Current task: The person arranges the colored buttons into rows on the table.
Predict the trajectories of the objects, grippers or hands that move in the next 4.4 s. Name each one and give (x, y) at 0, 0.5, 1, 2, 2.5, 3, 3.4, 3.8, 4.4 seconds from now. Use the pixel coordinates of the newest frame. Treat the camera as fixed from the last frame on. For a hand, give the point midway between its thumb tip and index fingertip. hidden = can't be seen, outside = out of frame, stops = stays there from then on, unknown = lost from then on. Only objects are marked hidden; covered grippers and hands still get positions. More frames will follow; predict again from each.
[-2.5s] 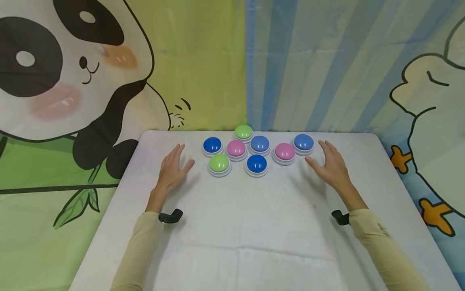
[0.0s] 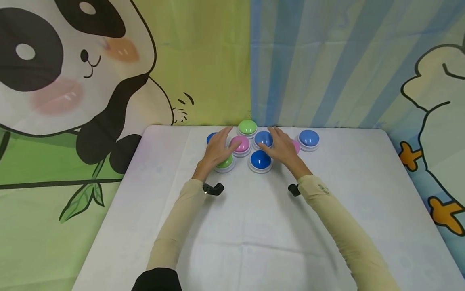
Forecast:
left hand: (234, 133) (241, 129) (241, 127) (243, 128) (245, 128) (245, 127) (245, 125) (244, 125) (245, 133)
right hand: (261, 136) (252, 131) (249, 130) (248, 131) (249, 129) (249, 129) (247, 126) (248, 128) (249, 136)

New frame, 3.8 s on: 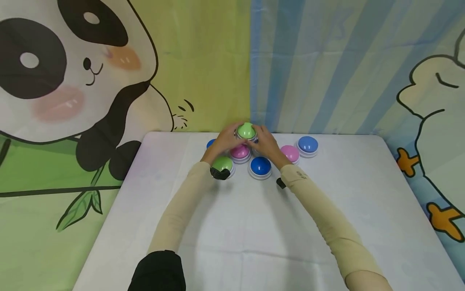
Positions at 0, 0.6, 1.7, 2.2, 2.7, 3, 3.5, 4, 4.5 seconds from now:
green dome button: (247, 132) (249, 139) (253, 169) (252, 179) (249, 183) (241, 183) (223, 186) (213, 188) (211, 188)
left hand: (244, 131) (245, 138) (250, 170) (250, 182) (246, 186) (238, 186) (221, 188) (211, 189) (210, 190)
right hand: (248, 134) (249, 141) (255, 173) (255, 184) (250, 188) (242, 188) (222, 189) (211, 190) (210, 192)

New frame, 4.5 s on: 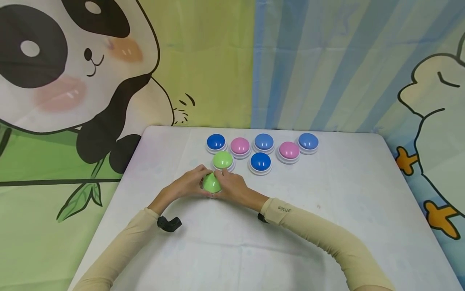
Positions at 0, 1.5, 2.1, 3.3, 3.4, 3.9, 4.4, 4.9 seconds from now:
left hand: (210, 185) (211, 185) (211, 184) (208, 144) (208, 145) (211, 143) (211, 138) (218, 141)
right hand: (210, 187) (212, 186) (219, 185) (221, 144) (221, 144) (221, 144) (220, 138) (226, 142)

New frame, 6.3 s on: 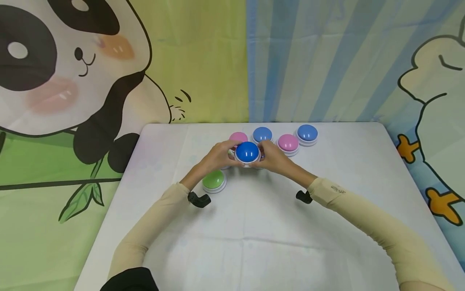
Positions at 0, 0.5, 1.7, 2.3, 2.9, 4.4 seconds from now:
dark blue dome button: (247, 154) (251, 168) (254, 183) stops
left hand: (242, 154) (247, 169) (251, 184) (251, 184) (252, 184) (247, 180)
right hand: (251, 157) (255, 173) (257, 185) (257, 187) (257, 186) (263, 184)

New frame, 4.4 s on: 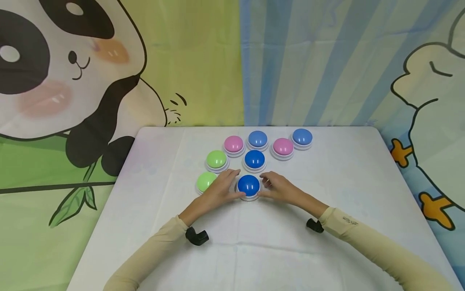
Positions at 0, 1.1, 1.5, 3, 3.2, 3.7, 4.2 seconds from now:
left hand: (241, 184) (230, 142) (229, 140) (258, 140) (258, 140) (258, 139) (259, 136)
right hand: (257, 187) (236, 147) (237, 146) (260, 141) (259, 142) (258, 141) (261, 137)

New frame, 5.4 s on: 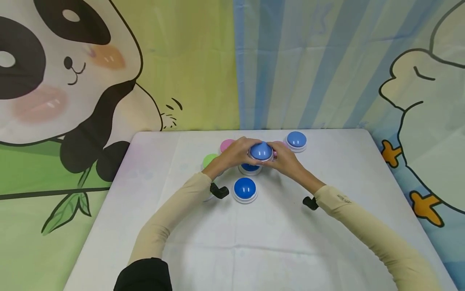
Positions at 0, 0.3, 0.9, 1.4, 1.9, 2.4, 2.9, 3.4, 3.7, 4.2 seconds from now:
light blue dome button: (261, 152) (270, 154) (282, 159) (287, 176) (289, 185) (289, 189) stops
left hand: (261, 153) (270, 155) (282, 160) (286, 178) (288, 186) (289, 190) stops
right hand: (262, 153) (271, 155) (284, 161) (289, 179) (290, 187) (289, 190) stops

